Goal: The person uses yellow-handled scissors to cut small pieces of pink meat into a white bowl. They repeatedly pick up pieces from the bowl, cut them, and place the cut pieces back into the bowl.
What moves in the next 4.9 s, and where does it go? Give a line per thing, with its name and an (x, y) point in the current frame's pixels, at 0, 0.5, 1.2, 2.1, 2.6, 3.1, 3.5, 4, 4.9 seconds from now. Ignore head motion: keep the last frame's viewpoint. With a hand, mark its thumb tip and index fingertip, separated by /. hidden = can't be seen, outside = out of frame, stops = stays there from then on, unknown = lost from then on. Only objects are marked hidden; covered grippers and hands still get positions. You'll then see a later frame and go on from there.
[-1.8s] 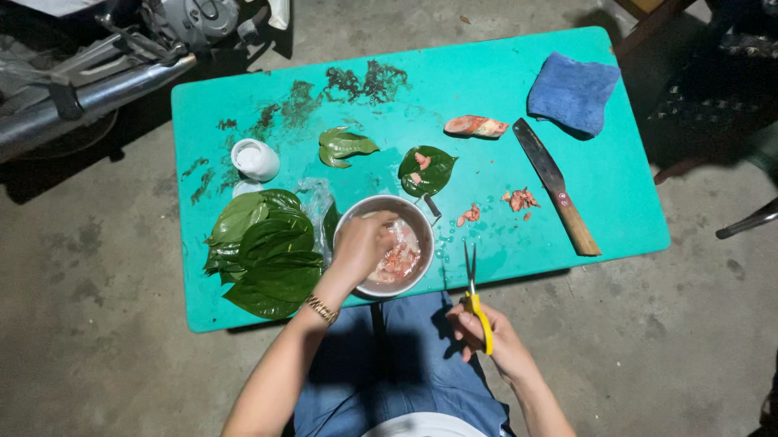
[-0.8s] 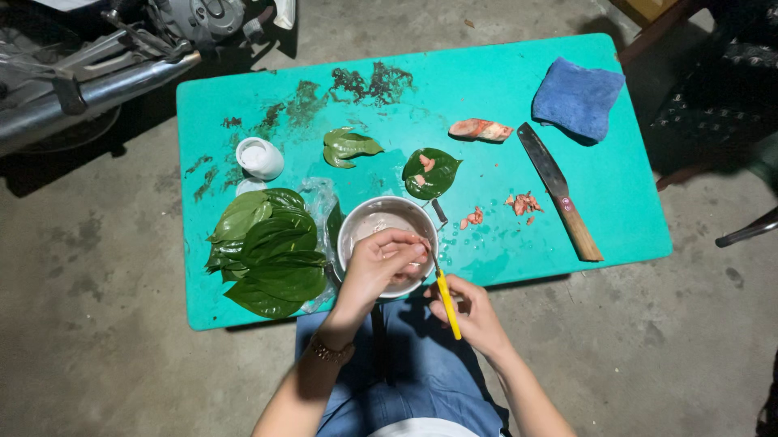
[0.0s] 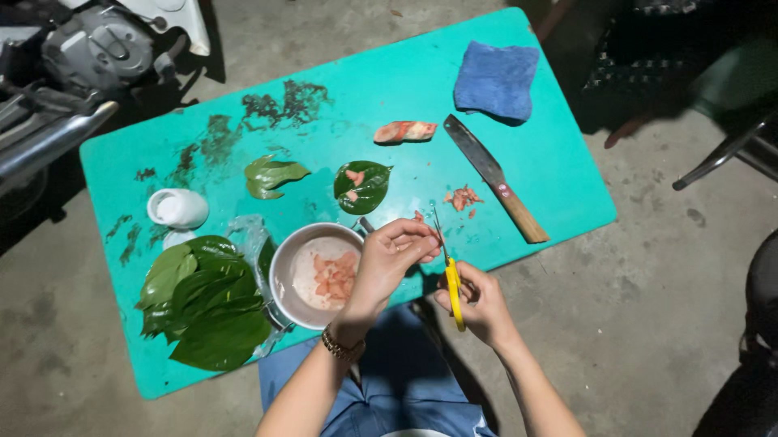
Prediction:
yellow-handled scissors: (450, 268) (471, 242) (476, 236) (471, 229) (435, 263) (414, 286) (409, 286) (411, 285) (425, 297)
small pink meat piece: (438, 242) (459, 213) (459, 199) (398, 232) (385, 234) (396, 252) (401, 252) (403, 251) (404, 267)
left hand: (431, 241)/(432, 235) (456, 213)/(457, 210) (452, 207)/(455, 197) (391, 239)/(393, 228) (373, 244)/(376, 234) (386, 260)/(394, 255) (391, 261)/(396, 259) (393, 261)/(398, 259) (394, 274)/(397, 276)
right hand: (437, 297)/(443, 289) (464, 259)/(472, 275) (481, 239)/(463, 262) (469, 240)/(447, 249) (427, 287)/(421, 276) (411, 314)/(404, 300) (407, 315)/(399, 303) (406, 313)/(405, 313) (433, 330)/(420, 324)

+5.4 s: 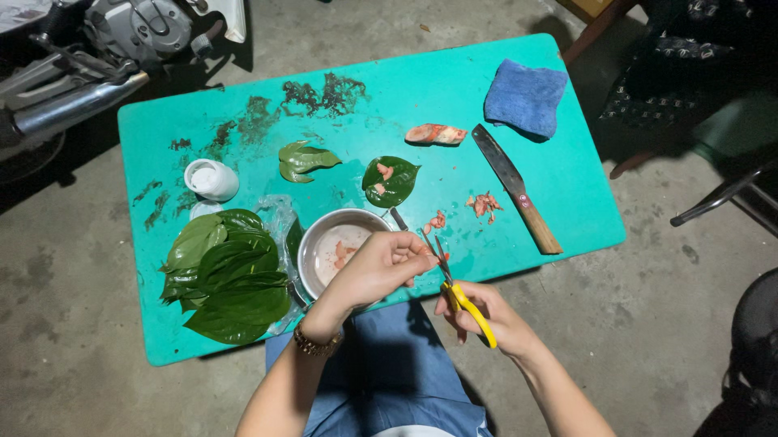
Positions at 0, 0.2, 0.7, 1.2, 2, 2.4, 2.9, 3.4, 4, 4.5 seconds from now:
yellow-handled scissors: (451, 286) (451, 285) (456, 281) (454, 281) (446, 269) (446, 269) (447, 271) (447, 271) (448, 270) (462, 285)
small pink meat piece: (442, 257) (443, 255) (447, 252) (438, 238) (440, 240) (439, 240) (439, 241) (438, 241) (439, 240) (445, 255)
left hand: (433, 263)/(431, 266) (432, 261)/(430, 264) (438, 254)/(433, 252) (428, 244)/(430, 244) (431, 249)/(435, 248) (431, 248)/(435, 246) (431, 250)/(435, 247) (430, 248)/(434, 247) (432, 248)/(438, 243) (434, 256)/(436, 259)
right hand: (458, 319)/(440, 311) (456, 316)/(443, 310) (469, 304)/(453, 312) (468, 307)/(435, 303) (448, 295)/(426, 286) (448, 293)/(426, 286) (453, 296)/(432, 296) (457, 296)/(437, 299) (455, 297)/(434, 297) (470, 318)/(451, 310)

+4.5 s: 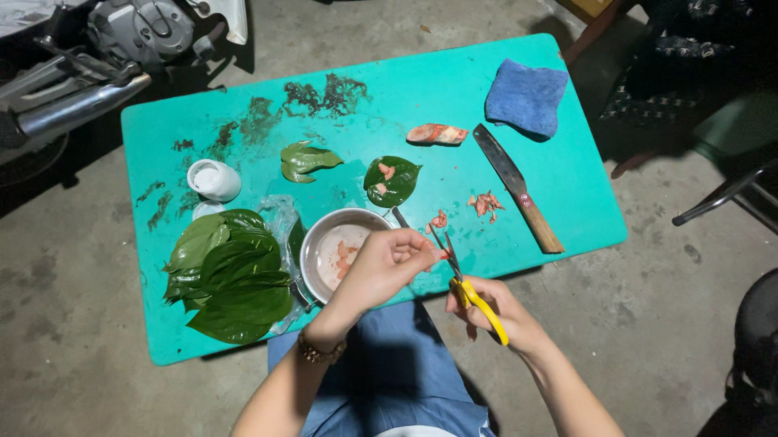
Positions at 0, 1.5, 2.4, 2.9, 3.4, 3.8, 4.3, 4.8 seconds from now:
yellow-handled scissors: (462, 284) (461, 281) (462, 278) (453, 270) stops
small pink meat piece: (445, 254) (443, 250) (445, 248) (440, 241) stops
left hand: (435, 255)/(437, 258) (439, 251)/(438, 252) (439, 251)/(436, 253) (427, 245)/(431, 245) stops
right hand: (471, 317)/(452, 309) (466, 310)/(455, 306) (473, 307)/(455, 306) (470, 299)/(433, 298) (456, 295)/(429, 291) (462, 294)/(429, 290) (461, 294)/(436, 297) (459, 291)/(438, 299)

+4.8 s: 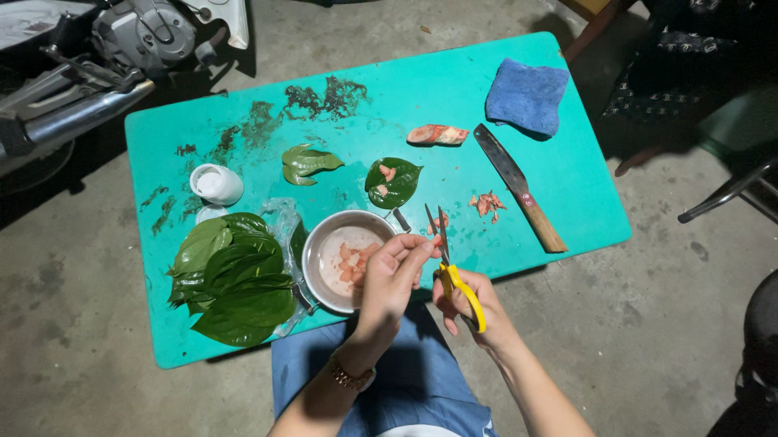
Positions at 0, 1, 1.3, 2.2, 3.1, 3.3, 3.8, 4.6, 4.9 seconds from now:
yellow-handled scissors: (449, 268) (456, 283) (457, 282) (461, 281) (450, 273) (449, 271) (454, 267) (503, 289) (495, 290)
left hand: (427, 247)/(431, 245) (426, 250)/(430, 252) (428, 249)/(431, 251) (428, 247)/(432, 247) (421, 243)/(426, 243) (422, 247)/(426, 249) (426, 242)/(431, 242) (443, 201)/(442, 192) (364, 243)/(367, 238)
right hand: (458, 290)/(438, 299) (467, 316)/(447, 311) (467, 314)/(448, 309) (473, 309)/(460, 309) (469, 304)/(435, 303) (468, 299)/(435, 304) (464, 292)/(443, 301) (500, 304)/(483, 315) (492, 302)/(476, 314)

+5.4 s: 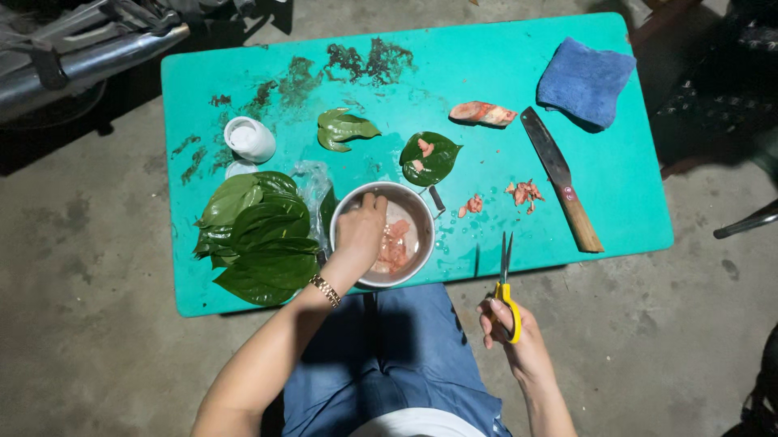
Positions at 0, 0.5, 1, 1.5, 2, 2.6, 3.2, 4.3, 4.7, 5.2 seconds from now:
yellow-handled scissors: (503, 289) (483, 286) (478, 286) (471, 289) (471, 285) (511, 248) (517, 233) (513, 258) (499, 260) (497, 261)
small pink meat piece: hidden hidden hidden hidden (443, 229) (506, 213) (506, 205) (511, 211) (502, 225) (498, 225)
left hand: (370, 223)/(374, 209) (367, 230)/(366, 231) (394, 217)/(397, 205) (388, 224)/(395, 216) (434, 232)/(433, 213) (500, 211)/(499, 206) (501, 203)/(500, 201) (499, 219)/(500, 215) (489, 230)/(488, 226) (485, 232)/(484, 227)
right hand: (495, 301)/(480, 311) (476, 300)/(463, 310) (471, 300)/(458, 312) (463, 304)/(453, 315) (461, 312)/(455, 299) (501, 272)/(500, 271) (514, 244)/(516, 266) (507, 282)/(493, 271) (489, 285)/(480, 279) (491, 285)/(485, 289)

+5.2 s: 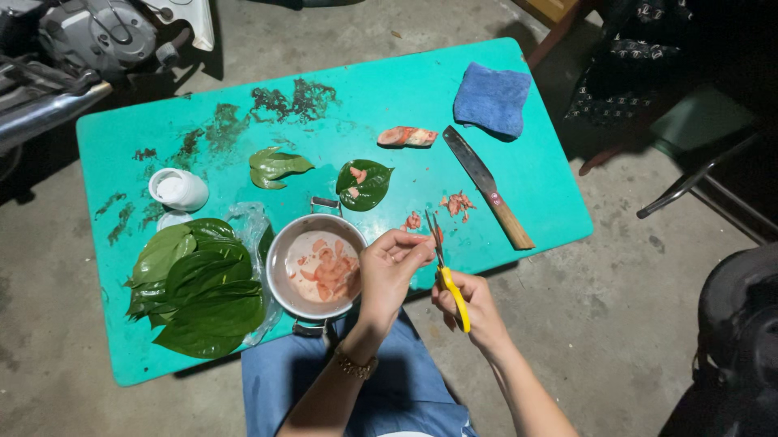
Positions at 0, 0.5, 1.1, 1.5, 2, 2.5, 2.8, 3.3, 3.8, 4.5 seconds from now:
small pink meat piece: (438, 237) (434, 237) (442, 241) (440, 244) (437, 243) (431, 235) (427, 237) (424, 237) stops
left hand: (427, 245)/(426, 241) (424, 242)/(423, 238) (431, 246)/(427, 233) (426, 248)/(410, 234) (424, 245)/(407, 232) (419, 241)/(421, 229) (416, 247)/(419, 230) (415, 248)/(417, 234) (414, 249)/(414, 234) (412, 248)/(403, 232)
right hand: (441, 294)/(438, 299) (441, 295)/(432, 298) (449, 301)/(433, 299) (450, 308)/(432, 302) (450, 303)/(444, 303) (450, 300)/(422, 293) (447, 296)/(415, 294) (444, 299)/(411, 293) (438, 296)/(415, 299) (440, 307)/(422, 306)

